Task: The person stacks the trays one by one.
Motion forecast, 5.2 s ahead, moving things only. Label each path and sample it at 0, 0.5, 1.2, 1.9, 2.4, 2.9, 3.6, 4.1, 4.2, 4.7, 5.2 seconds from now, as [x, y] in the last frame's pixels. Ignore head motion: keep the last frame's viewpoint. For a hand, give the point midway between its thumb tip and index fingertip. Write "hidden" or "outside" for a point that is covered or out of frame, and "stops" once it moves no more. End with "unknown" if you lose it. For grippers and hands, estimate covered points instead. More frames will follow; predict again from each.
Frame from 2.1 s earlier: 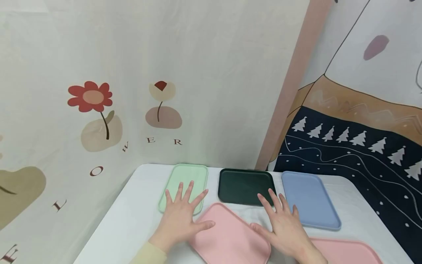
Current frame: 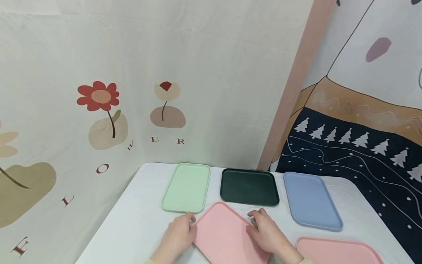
pink tray: [231, 238] [232, 238] [232, 239] [232, 235] [234, 232] [240, 229] [244, 227] [243, 227] [242, 227] [240, 227] [239, 229]
left hand: [190, 224] [190, 226] [189, 226] [191, 216] [194, 209] [198, 205] [206, 208] stops
right hand: [241, 223] [244, 226] [245, 228] [247, 227] [250, 226] [258, 224] [263, 225] [262, 226] [262, 227] [258, 231] [257, 236]

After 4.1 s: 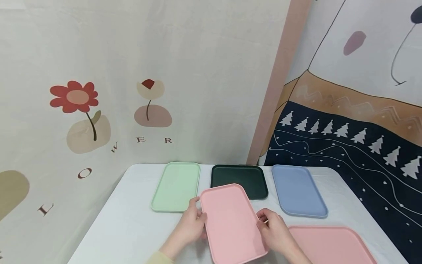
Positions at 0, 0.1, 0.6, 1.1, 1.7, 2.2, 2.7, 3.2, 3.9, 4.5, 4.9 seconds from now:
pink tray: [233, 223] [233, 223] [231, 223] [230, 225] [233, 228] [234, 234] [234, 237] stops
left hand: [196, 205] [197, 205] [196, 203] [197, 204] [202, 205] [204, 210] [204, 215] [205, 217] [204, 219] stops
right hand: [252, 221] [252, 221] [248, 226] [248, 230] [252, 237] [254, 244] [255, 250] stops

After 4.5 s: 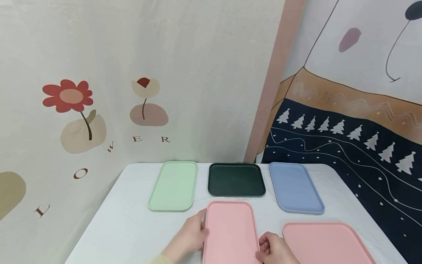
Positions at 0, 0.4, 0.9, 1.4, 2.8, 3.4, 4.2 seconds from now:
left hand: [201, 219] [201, 220] [202, 219] [206, 214] [229, 200] [238, 198] [249, 196]
right hand: [252, 251] [251, 249] [253, 246] [256, 239] [286, 205] [298, 196] [311, 191]

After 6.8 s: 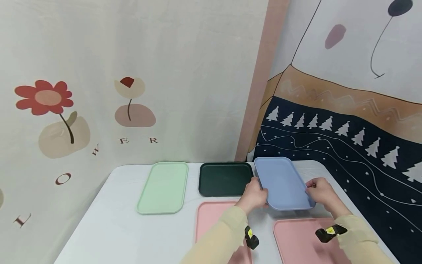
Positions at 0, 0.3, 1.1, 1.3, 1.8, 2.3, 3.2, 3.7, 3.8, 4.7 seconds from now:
light blue tray: [283, 183] [282, 182] [274, 189] [272, 189] [266, 190] [257, 192] [239, 202] [232, 212] [231, 214] [223, 232]
left hand: [256, 184] [255, 184] [242, 178] [240, 179] [234, 179] [225, 181] [208, 190] [200, 200] [199, 203] [191, 221]
right hand: [303, 189] [302, 190] [293, 194] [292, 194] [285, 194] [275, 196] [259, 206] [251, 215] [250, 218] [243, 239]

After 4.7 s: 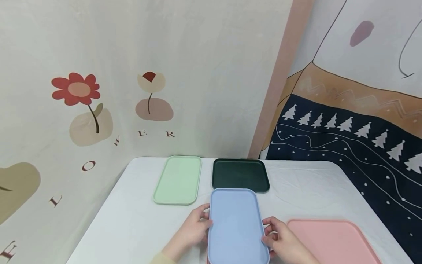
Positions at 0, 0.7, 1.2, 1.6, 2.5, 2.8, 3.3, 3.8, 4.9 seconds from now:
left hand: [206, 213] [204, 216] [204, 219] [203, 220] stops
right hand: [256, 233] [254, 240] [255, 242] [255, 243] [256, 245] [256, 244] [255, 242] [257, 229] [256, 192]

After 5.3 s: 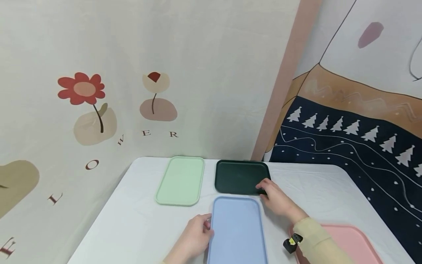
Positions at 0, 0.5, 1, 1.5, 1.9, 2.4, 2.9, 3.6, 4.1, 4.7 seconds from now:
dark green tray: [243, 177] [243, 177] [243, 177] [243, 177] [244, 176] [244, 175] [244, 173] [240, 172] [236, 173] [234, 178]
left hand: [207, 224] [207, 225] [207, 225] [207, 225] [207, 224] [207, 223] [208, 212] [214, 189] [212, 184] [206, 186]
right hand: [254, 192] [253, 194] [252, 196] [254, 194] [255, 193] [256, 192] [257, 192] [252, 193] [248, 196] [243, 202]

